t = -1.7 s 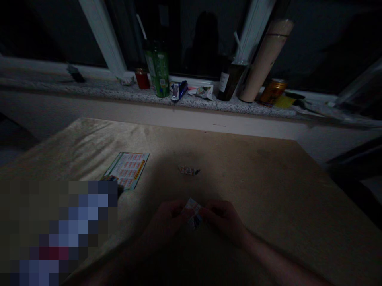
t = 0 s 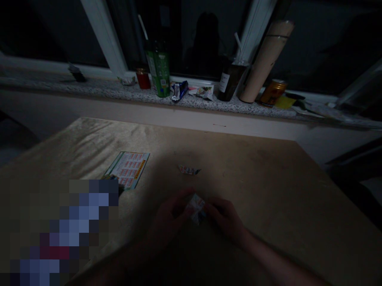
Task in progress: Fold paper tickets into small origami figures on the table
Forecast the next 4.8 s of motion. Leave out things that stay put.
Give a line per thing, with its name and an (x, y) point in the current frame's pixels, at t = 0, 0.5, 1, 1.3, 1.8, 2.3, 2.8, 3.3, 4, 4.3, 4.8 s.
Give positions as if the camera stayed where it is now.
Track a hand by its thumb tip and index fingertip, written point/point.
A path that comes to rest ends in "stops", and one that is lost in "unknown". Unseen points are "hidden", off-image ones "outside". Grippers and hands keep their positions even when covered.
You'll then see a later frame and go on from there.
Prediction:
left hand: (192, 207)/(194, 192) (192, 210)/(197, 194) (194, 218)/(200, 195) (195, 218)/(204, 197) (194, 214)/(199, 197) (190, 208)/(193, 199) (193, 212)/(195, 203) (191, 204)/(195, 209) (194, 208)/(194, 214) (191, 203)/(193, 213) (192, 204)/(194, 216)
right hand: (204, 204)/(207, 217) (205, 201)/(204, 210) (203, 209)/(205, 213) (202, 215)/(202, 212) (200, 219)/(196, 208) (201, 213)/(201, 213) (202, 209)/(206, 207) (201, 212)/(199, 207) (203, 223)/(195, 216) (198, 226)/(193, 215) (197, 228)/(194, 221)

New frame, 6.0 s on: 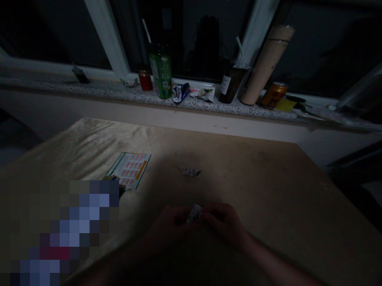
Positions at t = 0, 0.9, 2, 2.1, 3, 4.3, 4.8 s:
folded printed paper ticket: (195, 214) (198, 213) (198, 206) (197, 207) (198, 208) (201, 209) (204, 210)
left hand: (200, 226)/(201, 224) (197, 219)/(199, 229) (192, 207)/(198, 217) (193, 207)/(197, 218) (194, 209)/(198, 220) (198, 215)/(197, 229) (198, 218)/(197, 233)
right hand: (202, 215)/(201, 220) (203, 213)/(206, 212) (203, 209)/(202, 215) (204, 208)/(201, 215) (205, 207)/(209, 218) (204, 210)/(207, 225) (201, 215)/(206, 226)

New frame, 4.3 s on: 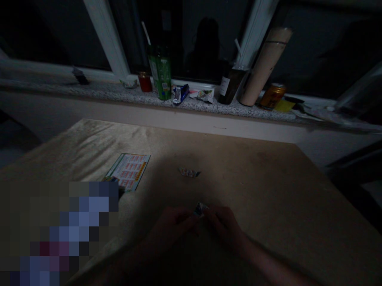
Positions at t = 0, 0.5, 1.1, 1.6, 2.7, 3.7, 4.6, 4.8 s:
left hand: (198, 216)/(197, 231) (198, 219)/(196, 234) (196, 216)/(199, 232) (197, 216)/(199, 229) (193, 212)/(197, 199) (201, 225)/(203, 207) (200, 225)/(204, 208) (199, 222)/(203, 203)
right hand: (204, 211)/(207, 226) (201, 216)/(206, 227) (202, 215)/(210, 227) (201, 216)/(206, 230) (207, 203)/(209, 217) (201, 222)/(201, 214) (202, 220)/(197, 208) (204, 222)/(199, 209)

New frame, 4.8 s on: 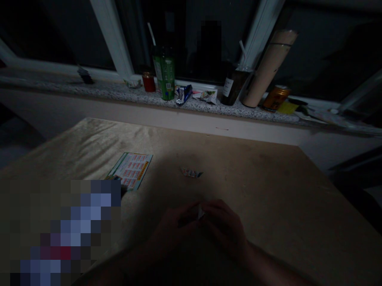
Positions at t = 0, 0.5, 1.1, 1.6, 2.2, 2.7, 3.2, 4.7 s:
folded printed paper ticket: (200, 212) (200, 210) (197, 209) (196, 208) (199, 211) (202, 224) (203, 226) (205, 215)
left hand: (201, 222)/(204, 203) (200, 216)/(207, 222) (192, 212)/(198, 216) (202, 219)/(203, 214) (202, 221)/(204, 222) (204, 235)/(207, 243) (205, 236)/(205, 239) (200, 215)/(195, 231)
right hand: (206, 222)/(201, 209) (208, 218)/(202, 207) (206, 221)/(198, 211) (204, 222)/(196, 212) (209, 218)/(207, 211) (203, 214)/(204, 232) (202, 214)/(206, 231) (199, 227)/(204, 236)

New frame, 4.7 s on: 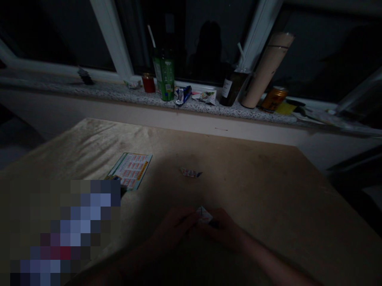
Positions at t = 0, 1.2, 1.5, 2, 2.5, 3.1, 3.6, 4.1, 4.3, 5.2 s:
left hand: (199, 214)/(194, 230) (201, 215)/(202, 225) (196, 213)/(202, 201) (197, 216)/(206, 207) (197, 217)/(207, 208) (194, 216)/(201, 207) (195, 215)/(197, 218) (189, 210)/(196, 213) (191, 210)/(196, 216) (196, 219)/(186, 215)
right hand: (198, 226)/(203, 235) (203, 210)/(203, 216) (202, 211)/(201, 215) (204, 209)/(202, 215) (205, 209)/(203, 215) (207, 206)/(208, 214) (208, 205)/(210, 213) (210, 203)/(211, 210) (209, 205)/(207, 202) (205, 215)/(212, 214)

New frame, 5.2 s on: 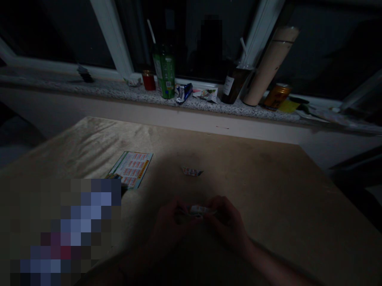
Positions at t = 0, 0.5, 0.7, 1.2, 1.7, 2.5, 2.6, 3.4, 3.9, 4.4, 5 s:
folded printed paper ticket: (199, 211) (195, 212) (192, 212) (196, 210) (198, 209) (199, 209) (200, 211) (203, 217) (206, 215) (206, 213) (204, 210)
left hand: (198, 218)/(187, 214) (197, 217)/(191, 211) (195, 216)/(192, 205) (195, 213)/(192, 201) (199, 212)/(197, 225) (200, 216)/(201, 224) (201, 217)/(202, 228) (199, 214)/(194, 239) (197, 208)/(194, 236) (192, 205)/(197, 233) (191, 202)/(198, 224)
right hand: (207, 214)/(213, 213) (205, 219)/(195, 212) (205, 220)/(195, 212) (203, 215)/(205, 202) (204, 213)/(208, 200) (202, 215)/(204, 216) (203, 216)/(202, 225) (201, 221)/(198, 236) (202, 219)/(205, 231) (205, 213)/(207, 229) (213, 204)/(214, 220)

